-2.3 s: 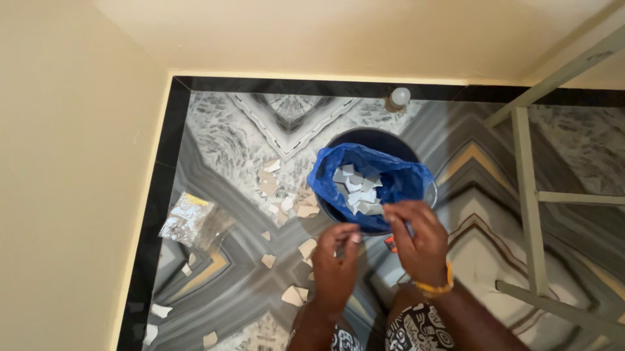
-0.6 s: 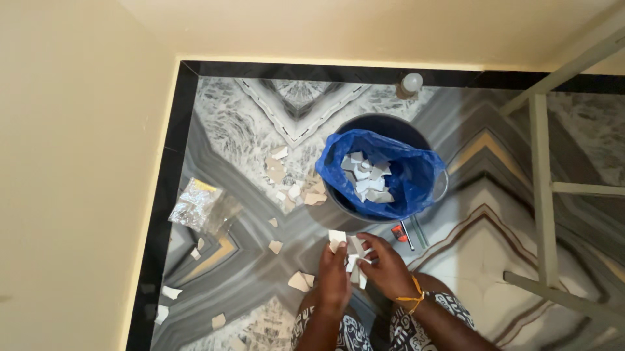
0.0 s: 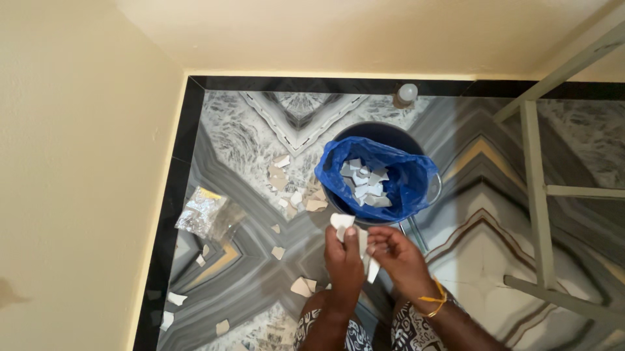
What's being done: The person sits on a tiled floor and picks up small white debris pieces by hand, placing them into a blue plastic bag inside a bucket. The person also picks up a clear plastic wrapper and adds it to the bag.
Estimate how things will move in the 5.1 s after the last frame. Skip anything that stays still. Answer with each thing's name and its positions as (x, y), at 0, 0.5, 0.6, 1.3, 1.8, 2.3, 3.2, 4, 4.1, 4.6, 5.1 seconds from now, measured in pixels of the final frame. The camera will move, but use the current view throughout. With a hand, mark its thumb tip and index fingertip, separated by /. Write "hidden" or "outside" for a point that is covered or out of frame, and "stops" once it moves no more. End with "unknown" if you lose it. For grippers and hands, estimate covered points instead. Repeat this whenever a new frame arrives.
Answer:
small bunch of white debris pieces: (349, 234) (349, 181) (351, 188) (366, 206) (339, 213) (346, 213) hidden hidden hidden hidden hidden
bunch of large white debris pieces: hidden hidden hidden hidden hidden hidden hidden (329, 262) (329, 262) (324, 276) (323, 254)
left hand: (350, 229)/(350, 227) (352, 190)/(355, 191) (351, 195)/(354, 196) (356, 211)/(357, 206) (348, 207)/(365, 203) (351, 209)/(365, 192) (351, 233)/(347, 225) (323, 279)/(316, 272) (323, 286)/(313, 277) (318, 297)/(305, 264) (326, 261)/(318, 247)
right hand: (373, 250)/(370, 232) (410, 219)/(411, 206) (414, 216)/(415, 202) (406, 197)/(404, 185) (390, 202)/(397, 175) (371, 234)/(366, 220) (406, 191)/(403, 184) (368, 287)/(364, 274) (361, 290)/(356, 267) (337, 284)/(322, 261) (331, 254)/(324, 246)

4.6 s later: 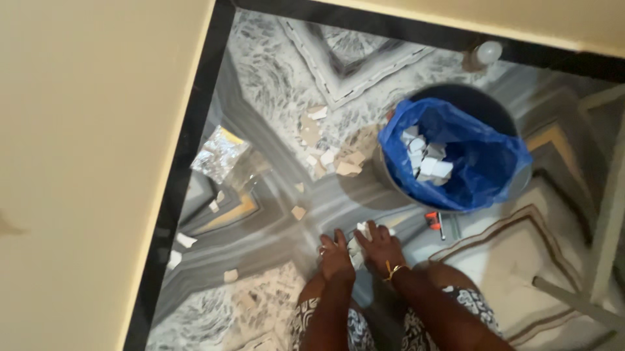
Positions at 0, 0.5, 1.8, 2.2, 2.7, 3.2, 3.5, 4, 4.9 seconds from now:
bunch of large white debris pieces: (356, 246) (360, 223) (376, 217) (375, 217) (376, 227) (381, 227) (384, 231) (408, 250) (408, 238)
left hand: (347, 265)/(338, 229) (361, 231)/(355, 215) (371, 202)/(370, 198) (366, 204)/(367, 201) (368, 215)/(369, 209) (372, 212)/(375, 208) (375, 214)/(377, 209) (406, 223)/(408, 219) (406, 219)/(405, 200)
right hand: (369, 256)/(357, 230) (366, 225)/(361, 215) (399, 208)/(398, 203) (418, 205)/(419, 193) (480, 184)/(492, 166) (426, 206)/(425, 201) (468, 187)/(475, 169) (428, 211)/(423, 203) (431, 215)/(422, 207)

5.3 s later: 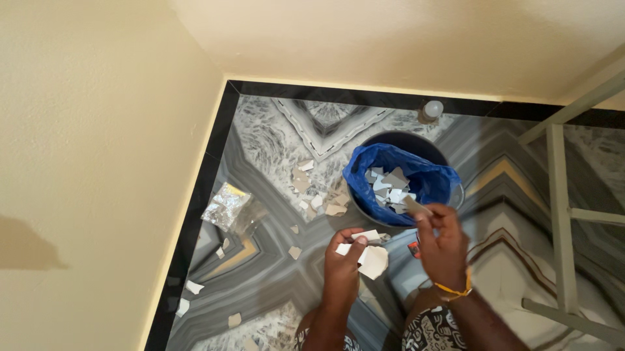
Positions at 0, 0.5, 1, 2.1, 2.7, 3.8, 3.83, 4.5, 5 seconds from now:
bunch of large white debris pieces: (368, 257) (372, 261) (363, 261) (359, 268) (366, 269) (372, 270) (371, 270) (377, 270) (361, 256)
left hand: (362, 239)/(361, 231) (368, 243)/(368, 235) (358, 245)/(356, 231) (352, 250)/(351, 238) (359, 249)/(353, 235) (365, 245)/(366, 236) (364, 245)/(365, 235) (371, 247)/(371, 238) (348, 238)/(349, 230)
right hand: (419, 216)/(422, 209) (389, 242)/(381, 232) (382, 242)/(376, 236) (389, 239)/(387, 231) (404, 221)/(406, 210) (384, 245)/(381, 235) (387, 243)/(384, 234) (396, 233)/(393, 220) (423, 201)/(426, 185)

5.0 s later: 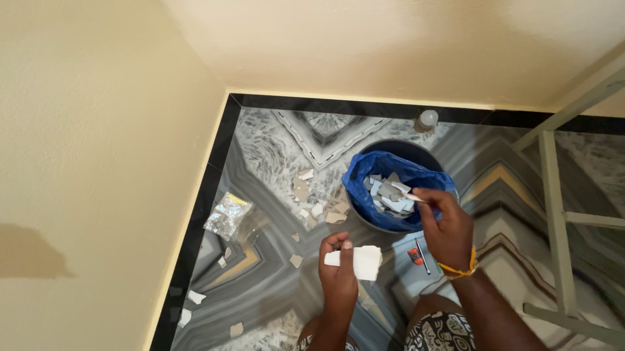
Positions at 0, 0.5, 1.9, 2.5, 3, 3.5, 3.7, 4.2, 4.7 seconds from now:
bunch of large white debris pieces: (360, 261) (362, 253) (408, 194) stops
oblong white debris piece: hidden hidden hidden (354, 266) (360, 267) (360, 269) (349, 264) (383, 252) (402, 196)
left hand: (347, 243)/(347, 236) (341, 243)/(348, 242) (366, 310)/(363, 310) (347, 283)/(343, 269) (353, 269)/(348, 257) (349, 271)/(348, 269) (345, 270)/(343, 273) (363, 266)/(366, 264) (339, 274)/(334, 268)
right hand: (418, 205)/(421, 190) (372, 249)/(368, 240) (360, 275)/(353, 250) (362, 265)/(362, 262) (408, 232)/(410, 225) (402, 266)/(402, 252) (384, 275)/(383, 265) (381, 256)/(379, 258) (416, 209)/(417, 195)

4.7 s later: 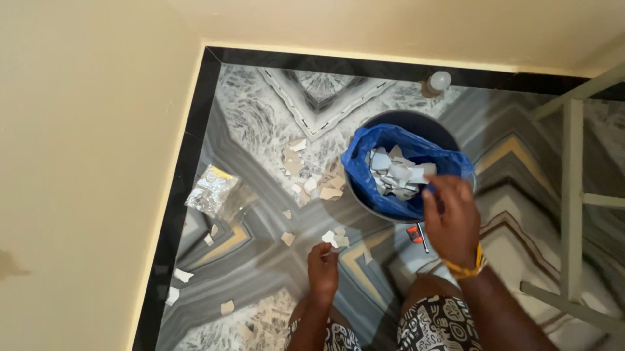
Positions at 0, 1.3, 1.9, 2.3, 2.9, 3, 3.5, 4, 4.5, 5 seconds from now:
small white debris piece: (329, 238) (329, 236) (403, 169) hidden hidden hidden hidden hidden hidden hidden
few white debris pieces: hidden hidden hidden (338, 239) (338, 240) (338, 240) (340, 242) (356, 241) (392, 203) (416, 174)
left hand: (335, 251)/(330, 244) (334, 248)/(335, 241) (383, 218)/(379, 203) (341, 255)/(328, 234) (341, 243)/(333, 238) (342, 241)/(336, 240) (335, 237)/(336, 235) (354, 228)/(354, 226) (386, 201)/(381, 184) (359, 232)/(351, 218)
right hand: (426, 192)/(428, 177) (395, 247)/(395, 240) (429, 245)/(423, 238) (368, 255)/(363, 240) (344, 241)/(338, 228) (344, 243)/(339, 235) (354, 242)/(354, 237) (423, 189)/(422, 175) (435, 197)/(435, 177) (419, 194)/(411, 181)

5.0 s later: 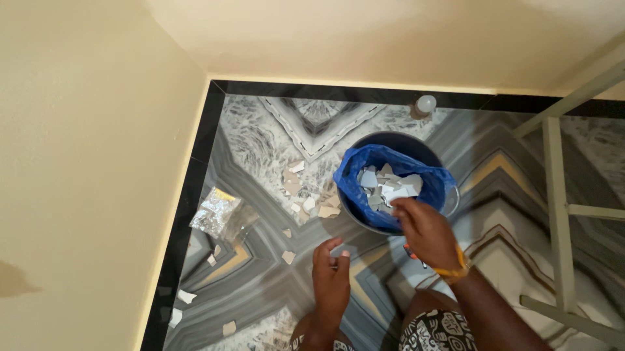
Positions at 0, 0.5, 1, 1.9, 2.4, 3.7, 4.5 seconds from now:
broad beige debris piece: (328, 212) (328, 212) (321, 215) (341, 250) (358, 255) hidden hidden
small beige debris piece: (288, 257) (288, 257) (282, 263) (307, 255) stops
squarish beige debris piece: (228, 329) (228, 329) (228, 329) (228, 329) (228, 329) (228, 329) (272, 268)
squarish white debris piece: hidden hidden hidden (285, 295) (241, 334) (241, 334) (276, 281)
left hand: (347, 253)/(341, 240) (338, 256)/(333, 246) (316, 271)/(288, 261) (326, 260)/(322, 250) (341, 261)/(341, 255) (301, 281)/(291, 272) (277, 283)/(261, 284)
right hand: (400, 214)/(392, 203) (374, 208)/(368, 195) (335, 237)/(327, 218) (343, 255)/(342, 247) (365, 254)/(365, 248) (398, 224)/(398, 211) (323, 279)/(317, 261)

